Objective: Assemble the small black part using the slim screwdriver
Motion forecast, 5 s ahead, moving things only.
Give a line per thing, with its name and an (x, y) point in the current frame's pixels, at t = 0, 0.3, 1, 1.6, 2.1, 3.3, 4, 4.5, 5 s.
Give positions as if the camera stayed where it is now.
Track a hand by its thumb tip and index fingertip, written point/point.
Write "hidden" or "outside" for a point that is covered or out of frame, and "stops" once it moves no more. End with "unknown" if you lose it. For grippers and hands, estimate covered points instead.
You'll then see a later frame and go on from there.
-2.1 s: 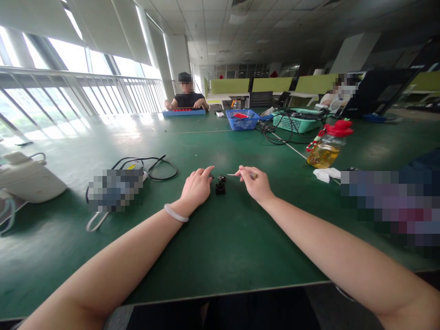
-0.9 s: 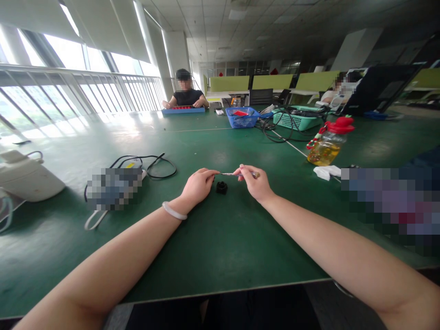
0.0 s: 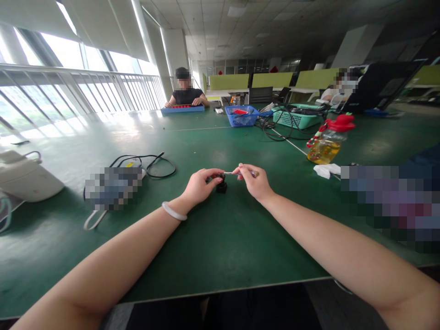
slim silver screwdriver: (241, 173) (239, 173) (241, 173) (244, 172) (244, 190) (234, 209) (233, 204) (241, 180) (244, 174)
thin black rectangular frame: hidden hidden (219, 175) (223, 183) (219, 186) (216, 183) stops
left hand: (221, 179)/(223, 173) (224, 184)/(226, 182) (217, 180)/(220, 165) (227, 193)/(232, 172) (224, 194)/(225, 181) (221, 188)/(224, 180) stops
right hand: (239, 165)/(234, 175) (239, 165)/(234, 175) (240, 165)/(234, 175) (239, 166)/(234, 174) (239, 185)/(241, 198) (222, 210)/(231, 208) (222, 203)/(230, 204) (237, 172)/(237, 185) (245, 160)/(240, 175)

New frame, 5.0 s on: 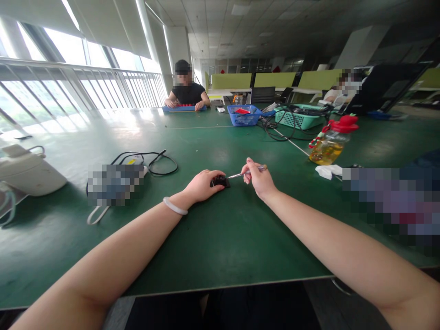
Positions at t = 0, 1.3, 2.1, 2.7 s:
slim silver screwdriver: (246, 172) (245, 180) (237, 210) (237, 194)
right hand: (247, 158)/(242, 174) (243, 167)/(241, 185) (223, 211)/(232, 209) (227, 194)/(232, 199)

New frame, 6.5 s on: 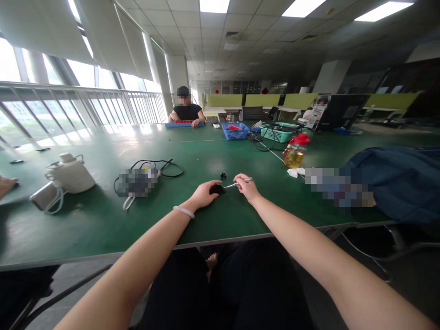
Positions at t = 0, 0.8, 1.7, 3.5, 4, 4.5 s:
slim silver screwdriver: (239, 183) (230, 175) (228, 178) hidden hidden (234, 171)
thin black rectangular frame: (215, 188) (218, 186) (216, 186) (214, 179) (211, 184) hidden
left hand: (217, 196)/(222, 183) (219, 192)/(222, 178) (219, 191)/(222, 183) (211, 181)/(214, 174) (209, 182)/(213, 179) (216, 183)/(219, 174)
right hand: (237, 179)/(235, 182) (226, 168)/(229, 178) (222, 178)/(224, 183) unknown

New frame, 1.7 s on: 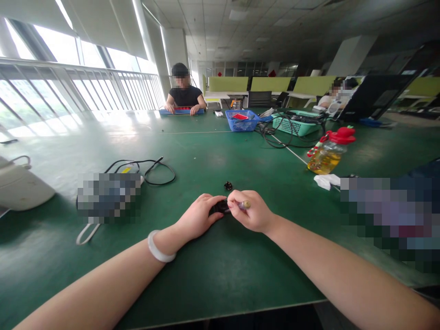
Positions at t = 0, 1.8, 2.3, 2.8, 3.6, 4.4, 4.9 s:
slim silver screwdriver: (239, 204) hidden hidden (245, 185) (245, 186) (240, 182) (239, 182)
small black knob piece: (228, 186) (228, 186) (226, 189) (223, 191) (221, 193) stops
thin black rectangular frame: (219, 205) (216, 194) (211, 200) hidden hidden hidden hidden
left hand: (223, 214)/(228, 201) (212, 198)/(217, 186) (208, 198)/(214, 193) (219, 202)/(224, 186) (218, 195)/(221, 189) (219, 202)/(223, 188) (219, 201)/(222, 189)

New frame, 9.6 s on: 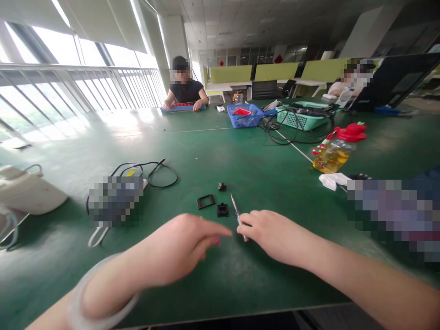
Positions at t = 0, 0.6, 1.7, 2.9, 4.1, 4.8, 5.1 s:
slim silver screwdriver: (239, 217) (239, 215) (245, 195) stops
black square base piece: (223, 210) (223, 210) (223, 210) (223, 210) (223, 210) (223, 202) (222, 201)
small black knob piece: (222, 187) (219, 188) (219, 203) hidden (221, 201) stops
thin black rectangular frame: (206, 202) hidden hidden hidden (212, 198) (225, 197) (223, 197)
left hand: (218, 227)/(230, 221) (218, 191)/(223, 185) (225, 210)/(224, 204) (220, 199)/(231, 198) (218, 209)/(219, 192) (227, 204)/(219, 199) (228, 205)/(218, 200)
right hand: (252, 237)/(246, 241) (243, 223)/(235, 223) (243, 196)/(238, 197) stops

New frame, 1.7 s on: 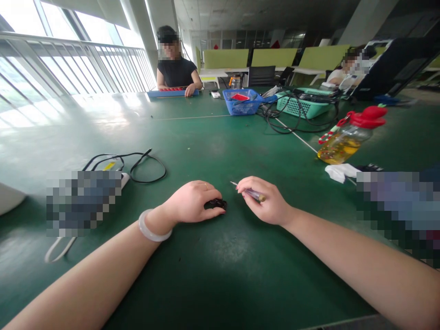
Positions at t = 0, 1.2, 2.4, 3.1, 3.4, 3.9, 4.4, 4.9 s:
small black knob piece: (217, 202) hidden (219, 198) (221, 197) (220, 196) (222, 197) stops
thin black rectangular frame: hidden hidden (207, 196) (223, 194) (222, 193) (223, 195) stops
left hand: (225, 211)/(222, 202) (218, 197)/(231, 195) (215, 208)/(216, 188) (226, 202)/(216, 196) (227, 203)/(215, 197) (227, 203)/(215, 200) (226, 205)/(221, 192) (227, 204)/(220, 195)

